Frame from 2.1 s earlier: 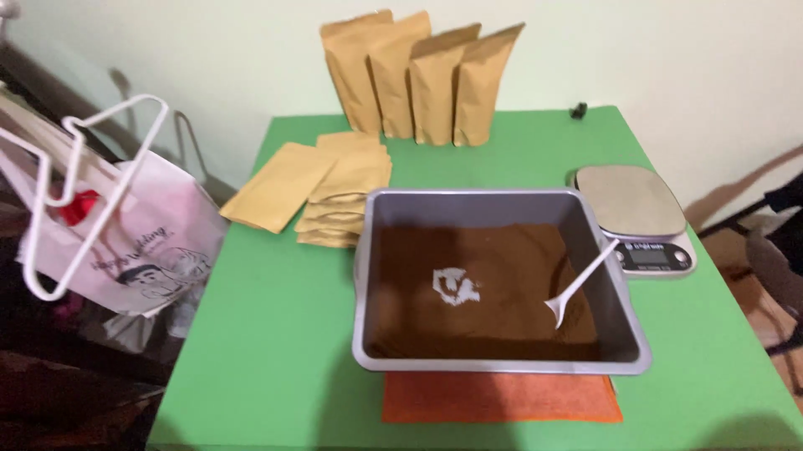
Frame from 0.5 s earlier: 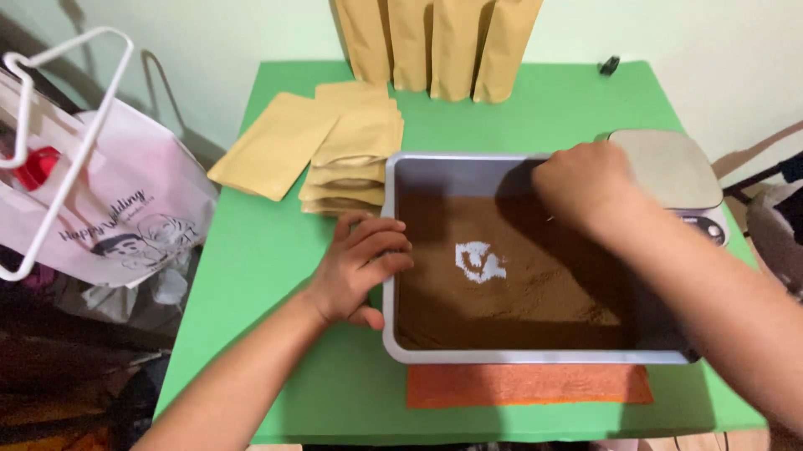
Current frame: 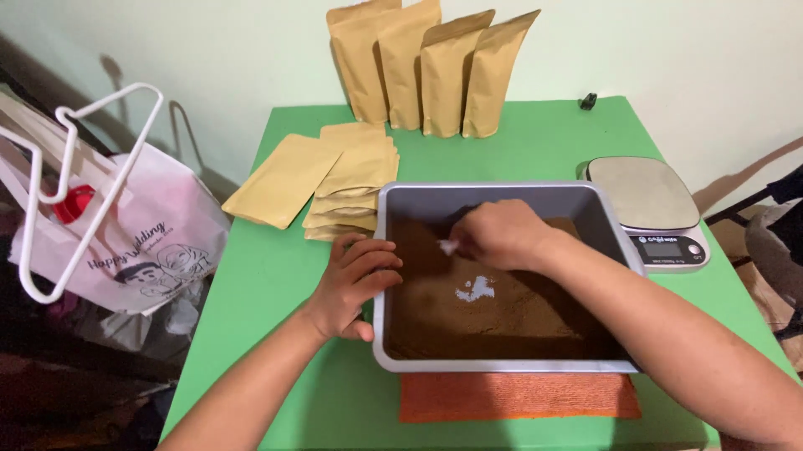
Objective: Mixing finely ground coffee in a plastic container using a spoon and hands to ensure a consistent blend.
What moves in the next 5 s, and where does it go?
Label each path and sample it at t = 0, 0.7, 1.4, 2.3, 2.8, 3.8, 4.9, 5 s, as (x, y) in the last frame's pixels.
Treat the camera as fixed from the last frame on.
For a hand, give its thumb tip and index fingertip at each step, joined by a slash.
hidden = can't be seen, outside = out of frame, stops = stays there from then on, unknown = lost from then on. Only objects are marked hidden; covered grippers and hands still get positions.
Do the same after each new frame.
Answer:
white plastic spoon: (452, 247) (542, 231) (564, 222) (582, 294) (582, 294) (582, 294) (572, 259) (572, 252)
left hand: (364, 349)/(399, 282) (368, 358)/(398, 287) (369, 343)/(395, 282) (180, 210)/(161, 217) (235, 222)/(249, 247) (201, 237)/(199, 244) (379, 304)/(394, 280) (379, 303)/(392, 279)
right hand: (458, 241)/(463, 243) (564, 218)/(567, 232) (582, 216)/(594, 224) (762, 216)/(743, 206) (710, 227)/(700, 249) (740, 189)/(742, 196) (605, 282)/(594, 294) (608, 282)/(605, 293)

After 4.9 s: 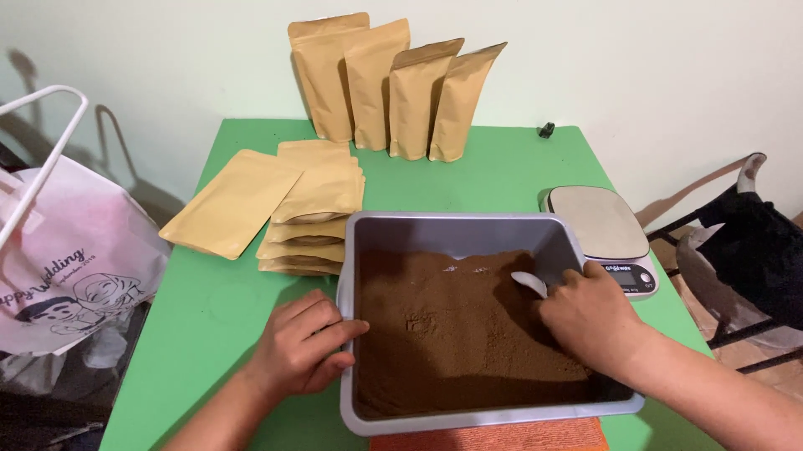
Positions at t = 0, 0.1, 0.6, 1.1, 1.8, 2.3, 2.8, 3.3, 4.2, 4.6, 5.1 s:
white plastic spoon: (537, 287) (537, 280) (507, 264) (500, 265) stops
left hand: (347, 360)/(363, 325) (347, 357)/(361, 324) (379, 320)/(368, 325) (437, 272)/(451, 288) (439, 292)/(440, 287) (453, 271)/(450, 274) (452, 276)/(454, 279) (462, 276)/(455, 273) (413, 284)/(413, 279) (412, 286)/(410, 282) (423, 282)/(412, 285)
right hand: (569, 311)/(559, 323) (573, 311)/(570, 322) (535, 273)/(531, 267) (537, 284)/(531, 276) (538, 276)/(529, 281) (540, 276)/(528, 278) (538, 283)/(516, 269) (533, 285)/(511, 267) (544, 281)/(521, 275) stops

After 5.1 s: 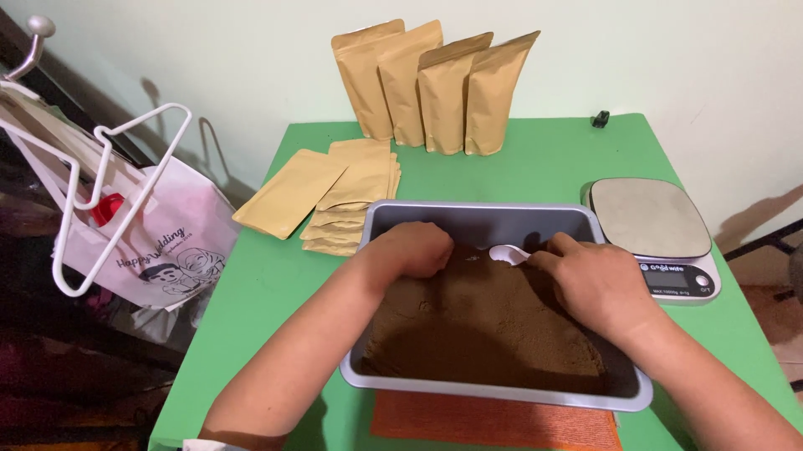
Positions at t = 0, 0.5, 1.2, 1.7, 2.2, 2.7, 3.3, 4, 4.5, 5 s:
white plastic spoon: (516, 256) (514, 254) (513, 254) (515, 255) (515, 257) (523, 261) (592, 335) (563, 296) (533, 297) (453, 238)
left hand: (441, 268)/(432, 271) (422, 265)/(422, 268) (461, 237)/(467, 241) (468, 246)/(464, 249) (473, 243)/(480, 241) (484, 250)/(461, 248) (385, 297)/(373, 297) (310, 324)/(353, 312) (323, 326)/(355, 307) (329, 320)/(353, 306)
right hand: (554, 274)/(538, 267) (558, 274)/(530, 258) (555, 274)/(529, 258) (560, 275)/(533, 258) (559, 274)/(534, 256) (553, 267)/(540, 242) (614, 305)/(612, 321) (601, 282)/(604, 295) (530, 296)/(536, 281) (468, 238)/(474, 244)

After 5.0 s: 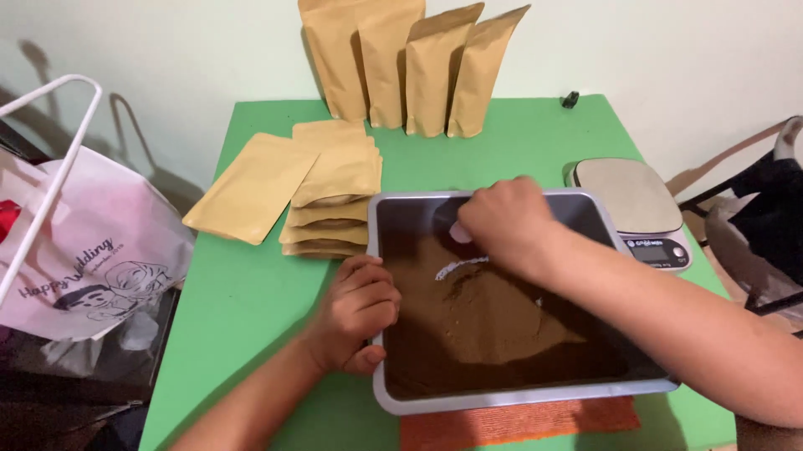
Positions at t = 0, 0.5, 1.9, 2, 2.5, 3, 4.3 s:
white plastic spoon: (463, 232) (412, 245) (441, 267) (475, 297) (508, 279) (485, 216) (455, 214)
right hand: (481, 230)/(486, 237) (445, 236)/(439, 245) (456, 272)/(465, 280) (476, 290)/(476, 309) (507, 261)/(517, 263) (471, 241)/(473, 232) (479, 343)/(472, 335)

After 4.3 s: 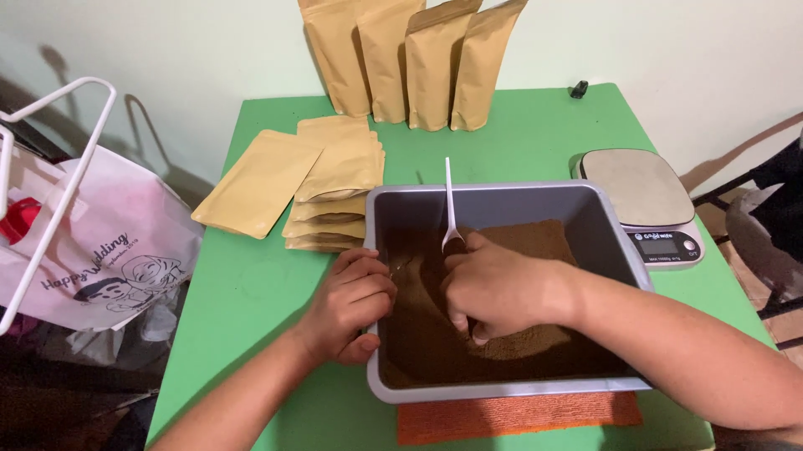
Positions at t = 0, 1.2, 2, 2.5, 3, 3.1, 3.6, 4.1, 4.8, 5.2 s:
white plastic spoon: (449, 210) (449, 210) (449, 210) (448, 199) (539, 213) (522, 218) (539, 242) (498, 263) (544, 232) (566, 263)
right hand: (475, 338)/(468, 330) (456, 309)/(495, 287) (453, 308)/(456, 307) (453, 221)/(462, 234) (566, 213)/(569, 220) (548, 220)/(553, 227) (578, 240)/(581, 247) (528, 240)/(536, 249) (569, 219)/(573, 238) (582, 235)/(583, 253)

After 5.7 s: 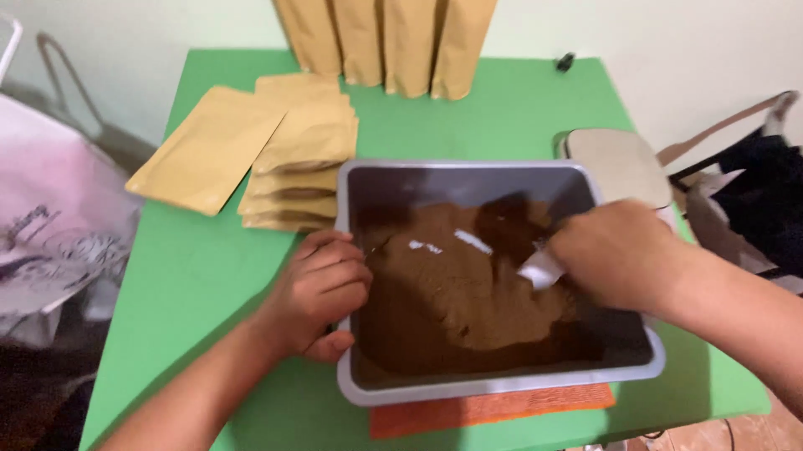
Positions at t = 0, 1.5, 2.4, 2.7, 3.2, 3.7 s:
white plastic spoon: (542, 266) (390, 234) (412, 255) (517, 261) (432, 235) (474, 249)
right hand: (587, 254)/(586, 270) (407, 222)/(416, 235) (424, 266)/(439, 284) (518, 228)/(526, 237) (443, 247)/(452, 248) (484, 216)/(485, 222)

